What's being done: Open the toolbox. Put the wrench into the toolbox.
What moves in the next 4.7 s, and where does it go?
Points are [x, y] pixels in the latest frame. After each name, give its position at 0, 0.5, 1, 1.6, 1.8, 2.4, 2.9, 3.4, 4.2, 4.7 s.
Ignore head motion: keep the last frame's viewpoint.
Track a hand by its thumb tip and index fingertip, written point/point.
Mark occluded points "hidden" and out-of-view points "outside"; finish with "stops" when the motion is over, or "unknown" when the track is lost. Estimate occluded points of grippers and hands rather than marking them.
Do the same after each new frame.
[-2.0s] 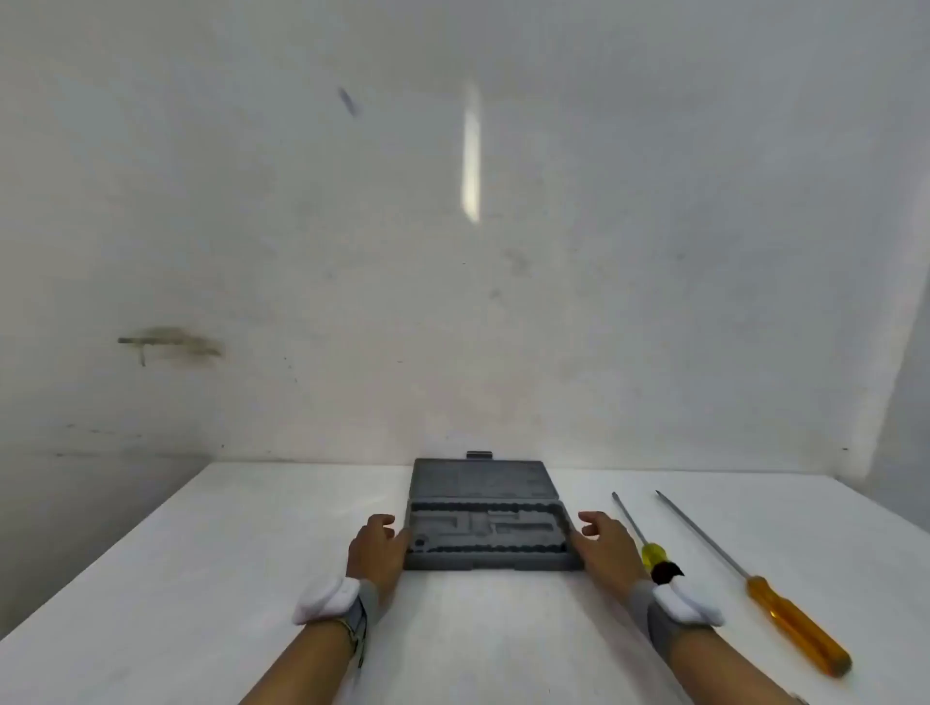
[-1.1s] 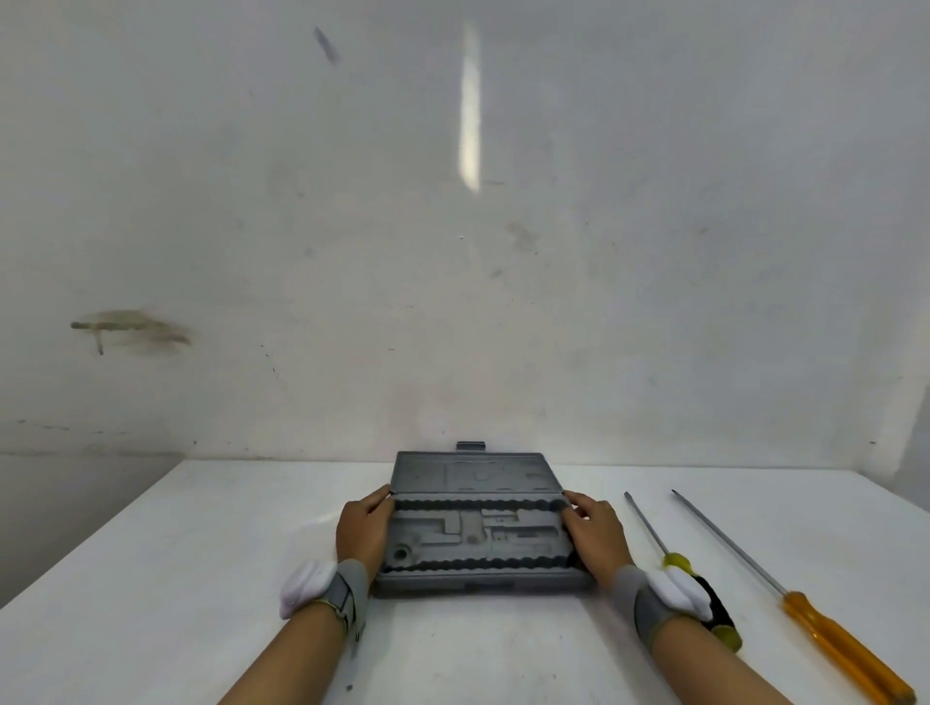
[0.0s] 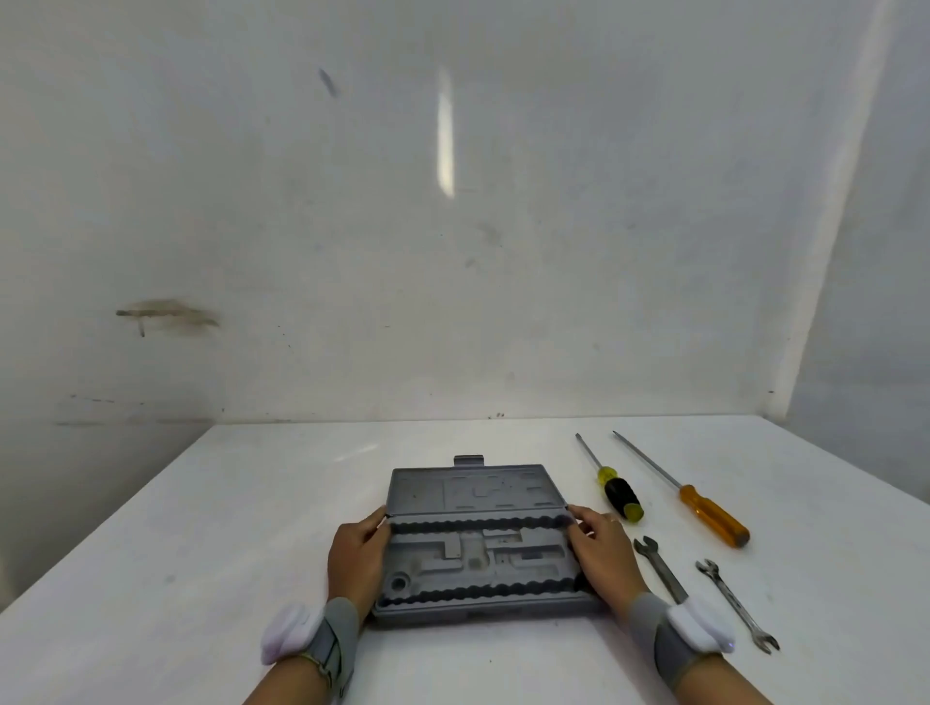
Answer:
shiny silver wrench: [737, 606] [737, 606] [737, 606] [737, 606] [737, 606] [732, 591] [680, 549] [582, 496] [491, 523] [486, 549]
left hand: [386, 517]/[398, 500] [391, 527]/[393, 513] [391, 525]/[390, 516] [565, 492]/[569, 500] [644, 523]/[653, 530] [698, 558]/[713, 566] [651, 505]/[648, 509] [550, 482]/[549, 483] [463, 529]/[459, 522] [463, 557]/[453, 546]
right hand: [565, 516]/[560, 505] [568, 527]/[566, 515] [568, 532]/[567, 520] [693, 558]/[694, 548] [707, 571]/[717, 567] [708, 565]/[696, 552] [652, 517]/[652, 514] [621, 501]/[612, 489] [526, 527]/[524, 509] [517, 555]/[515, 541]

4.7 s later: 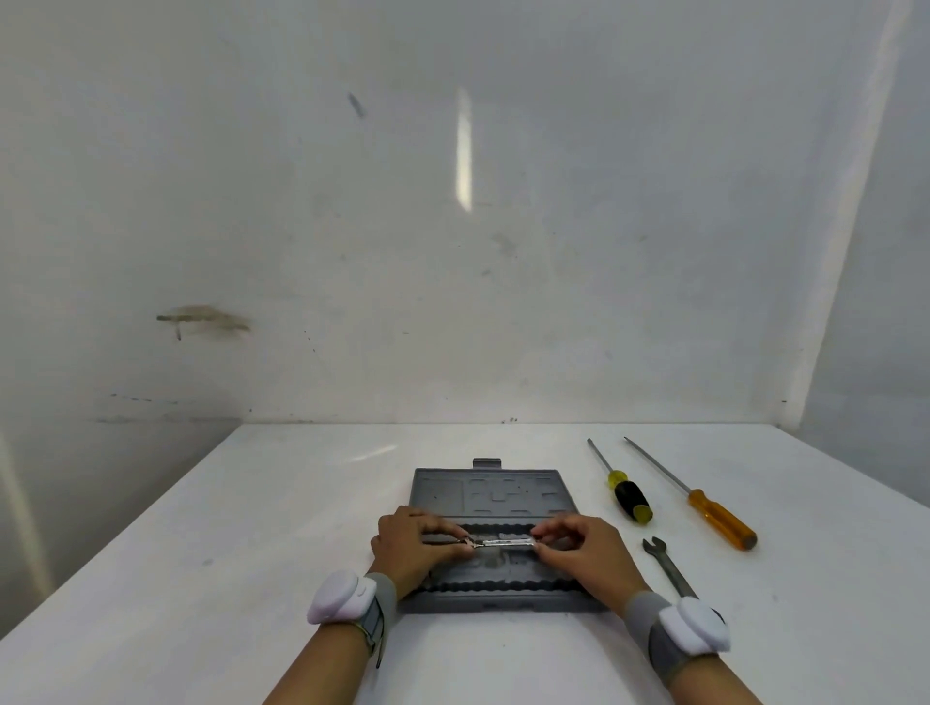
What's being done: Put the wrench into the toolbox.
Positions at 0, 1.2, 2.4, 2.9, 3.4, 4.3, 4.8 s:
dark gray wrench: [676, 576] [676, 576] [676, 576] [689, 586] [689, 579] [558, 506] [522, 527]
left hand: [482, 548]/[472, 538] [475, 554]/[466, 541] [590, 519]/[597, 521] [649, 550]/[636, 551] [666, 523]/[646, 526] [518, 486]/[524, 492] [493, 533]/[488, 522]
right hand: [532, 548]/[531, 535] [527, 555]/[527, 539] [654, 551]/[655, 541] [667, 565]/[675, 551] [669, 555]/[665, 545] [598, 530]/[590, 507] [563, 538]/[559, 514]

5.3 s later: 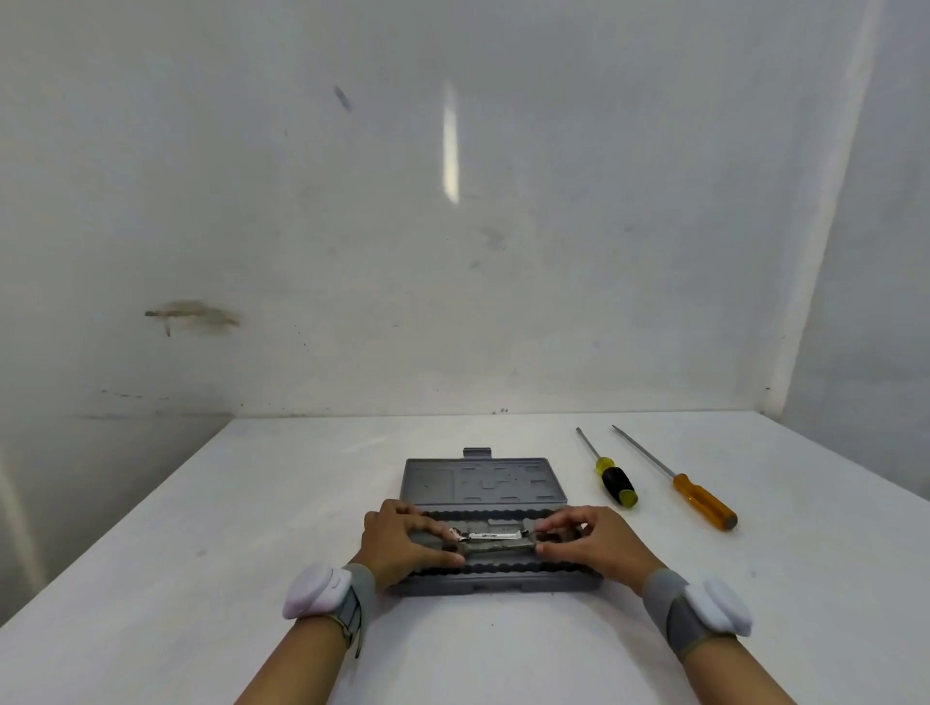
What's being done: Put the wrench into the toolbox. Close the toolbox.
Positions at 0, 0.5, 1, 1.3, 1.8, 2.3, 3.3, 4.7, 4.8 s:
gray plastic toolbox: [487, 528] [487, 528] [487, 528] [485, 526] [484, 518] [490, 527] [490, 544] [478, 545] [479, 545]
left hand: [468, 566]/[456, 540] [472, 567]/[457, 541] [405, 508]/[395, 498] [400, 507]/[404, 495] [403, 506]/[405, 483] [402, 506]/[403, 489] [400, 503]/[405, 509] [420, 518]/[404, 510] [421, 518]/[405, 510]
right hand: [534, 548]/[533, 529] [535, 559]/[534, 534] [565, 501]/[565, 493] [561, 502]/[561, 496] [564, 505]/[559, 485] [572, 505]/[575, 501] [588, 504]/[578, 518] [506, 589]/[518, 513] [504, 589]/[518, 512]

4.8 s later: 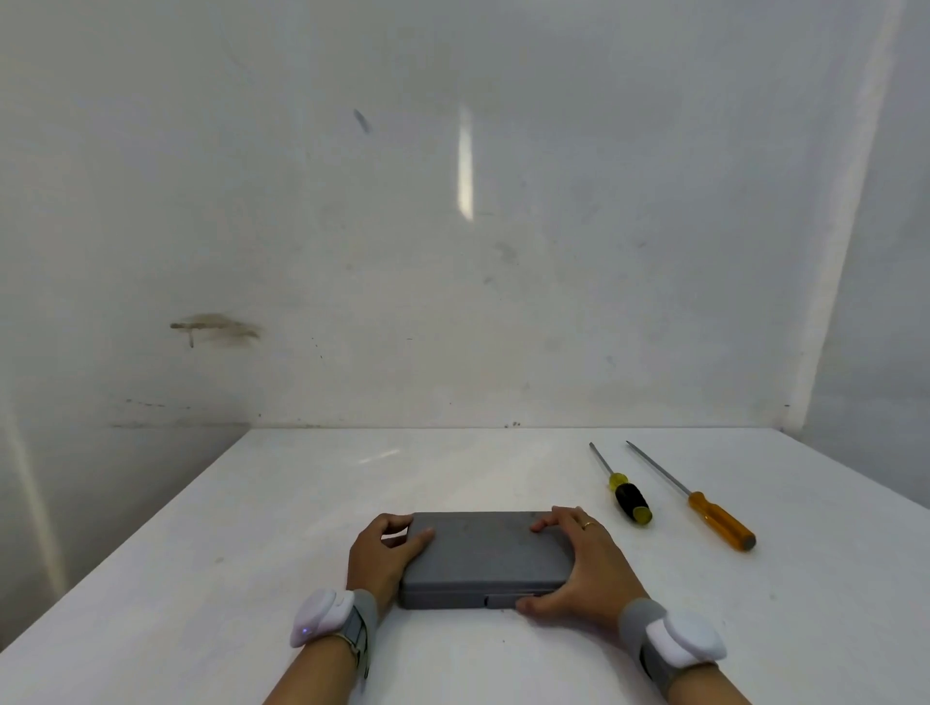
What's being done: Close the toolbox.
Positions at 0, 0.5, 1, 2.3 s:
gray plastic toolbox: [491, 560] [503, 559] [504, 560] [488, 448]
left hand: [434, 531]/[418, 523] [406, 518]/[409, 516] [404, 516]/[432, 526] [421, 419]/[439, 424]
right hand: [516, 605]/[530, 527] [553, 506]/[554, 504] [592, 500]/[566, 521] [549, 408]/[530, 433]

